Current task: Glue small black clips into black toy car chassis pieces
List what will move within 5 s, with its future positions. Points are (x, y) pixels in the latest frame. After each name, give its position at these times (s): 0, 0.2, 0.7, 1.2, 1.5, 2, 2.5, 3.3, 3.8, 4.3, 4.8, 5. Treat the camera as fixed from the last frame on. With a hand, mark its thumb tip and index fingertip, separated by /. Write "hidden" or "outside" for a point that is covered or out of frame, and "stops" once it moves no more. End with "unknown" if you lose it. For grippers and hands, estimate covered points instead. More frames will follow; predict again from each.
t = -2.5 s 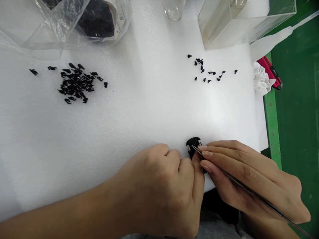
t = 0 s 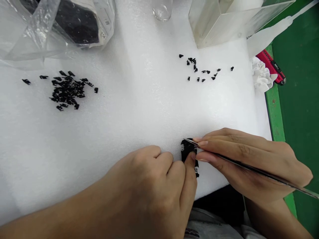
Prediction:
black toy car chassis: (190, 155) (190, 155) (190, 156) (198, 164) (199, 163) (197, 163) (195, 163) (193, 164) (191, 162) (187, 158) stops
metal tweezers: (254, 169) (255, 170) (261, 168) (259, 159) (259, 158) (261, 159) (257, 170) (258, 172) (261, 166) (264, 173) (263, 173) (279, 160)
left hand: (185, 178)/(180, 182) (185, 178)/(183, 179) (186, 177)/(193, 163) (197, 184)/(201, 153) (201, 187)/(202, 152) (196, 185)/(201, 155) (196, 184)/(197, 157) (193, 183)/(186, 174) (188, 181)/(195, 160) (183, 176)/(190, 165) (181, 176)/(191, 165) (182, 177)/(193, 158)
right hand: (199, 155)/(200, 147) (201, 154)/(202, 148) (212, 158)/(215, 147) (230, 154)/(228, 148) (226, 153)/(227, 149) (225, 153)/(223, 150) (220, 165)/(204, 159) (215, 168)/(199, 161) (210, 159)/(211, 151) (209, 156)/(209, 148) (211, 155)/(200, 150) (215, 151)/(222, 135)

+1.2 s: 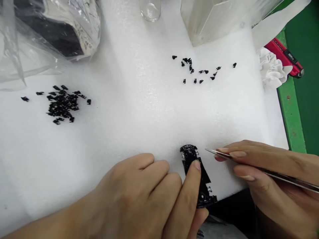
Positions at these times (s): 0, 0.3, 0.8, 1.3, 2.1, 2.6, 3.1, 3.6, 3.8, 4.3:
black toy car chassis: (197, 175) (198, 175) (196, 174) (194, 174) (193, 174) (192, 171) (188, 165) stops
metal tweezers: (269, 173) (269, 172) (272, 173) (265, 190) (266, 193) (270, 184) (275, 194) (272, 195) (294, 179) (317, 80)
left hand: (197, 198)/(201, 162) (199, 205)/(202, 162) (195, 200)/(201, 165) (194, 199)/(198, 166) (192, 196)/(186, 184) (188, 193)/(196, 169) (183, 185)/(191, 173) (182, 184)/(191, 174) (184, 184)/(194, 165) (184, 176)/(192, 162)
right hand: (234, 164)/(232, 158) (229, 163)/(230, 159) (228, 163)/(226, 160) (220, 183)/(203, 172) (215, 184)/(197, 175) (210, 171)/(211, 162) (209, 167)/(207, 161) (211, 167)/(197, 163) (216, 162)/(223, 145) (223, 88)/(232, 70)

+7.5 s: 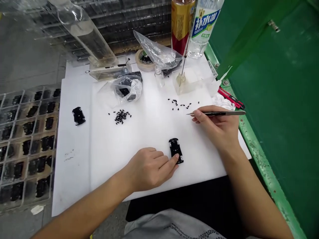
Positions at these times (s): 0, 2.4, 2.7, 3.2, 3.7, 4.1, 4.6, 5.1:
metal tweezers: (217, 114) (213, 107) (217, 108) (203, 108) (202, 111) (203, 105) stops
left hand: (175, 161)/(176, 158) (182, 167)/(180, 157) (175, 158)/(175, 151) (167, 157)/(173, 153) stops
right hand: (194, 110)/(194, 113) (192, 103)/(191, 105) (197, 105)/(196, 105) (184, 109)/(183, 108) (184, 110)/(183, 110) (186, 105)/(185, 104) (186, 104)/(186, 102) (184, 103)/(186, 103)

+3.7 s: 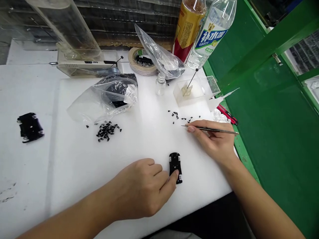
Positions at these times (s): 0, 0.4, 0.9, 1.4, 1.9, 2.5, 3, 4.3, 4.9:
metal tweezers: (210, 129) (213, 124) (210, 122) (211, 121) (225, 144) (208, 180) (209, 177) (190, 173) (196, 170)
small black clip: hidden (182, 118) (182, 118) (182, 118) (184, 131) (174, 159) (174, 158) (171, 156) hidden
left hand: (167, 178)/(174, 175) (168, 180)/(175, 177) (167, 180)/(175, 176) (168, 179)/(174, 177) (173, 184)/(176, 177) (175, 188)/(173, 185) (176, 188)/(173, 185) (167, 198)/(168, 197) (167, 195)/(173, 191)
right hand: (190, 126)/(188, 126) (193, 122)/(191, 120) (191, 119)/(191, 117) (190, 119)/(191, 117) (194, 138)/(193, 134) (186, 167)/(181, 160) (186, 165)/(183, 159) (184, 167)/(177, 156) (184, 167)/(180, 154)

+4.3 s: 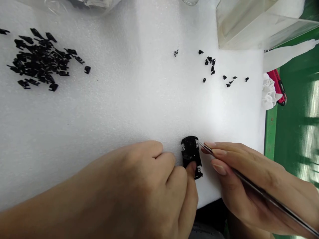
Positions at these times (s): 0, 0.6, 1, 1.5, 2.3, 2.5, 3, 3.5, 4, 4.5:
black toy car chassis: (192, 157) (191, 158) (191, 157) (193, 158) (198, 162) (192, 158) (202, 162) (201, 161) (203, 164) (201, 156)
metal tweezers: (260, 192) (264, 180) (266, 182) (275, 191) (281, 191) (278, 190) (282, 190) (193, 39) (173, 28) (173, 28)
left hand: (173, 191)/(175, 191) (173, 187)/(182, 183) (177, 183)/(185, 177) (177, 193)/(199, 176) (187, 182)/(205, 168) (186, 186)/(199, 172) (203, 185)/(211, 167) (199, 182)/(195, 171) (194, 183)/(205, 170) (187, 181)/(204, 168)
right hand: (214, 160)/(215, 143) (207, 156)/(222, 141) (207, 156)/(222, 140) (256, 190)/(242, 170) (251, 178)/(244, 167) (246, 177)/(242, 165) (243, 175)/(239, 163) (149, 68)/(171, 73) unknown

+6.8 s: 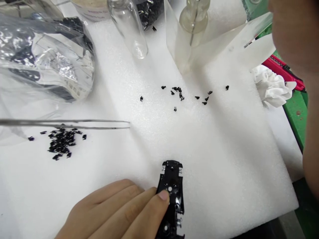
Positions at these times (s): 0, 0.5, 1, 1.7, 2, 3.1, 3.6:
thin glue needle with black end: hidden hidden hidden (239, 161) (225, 161) hidden hidden

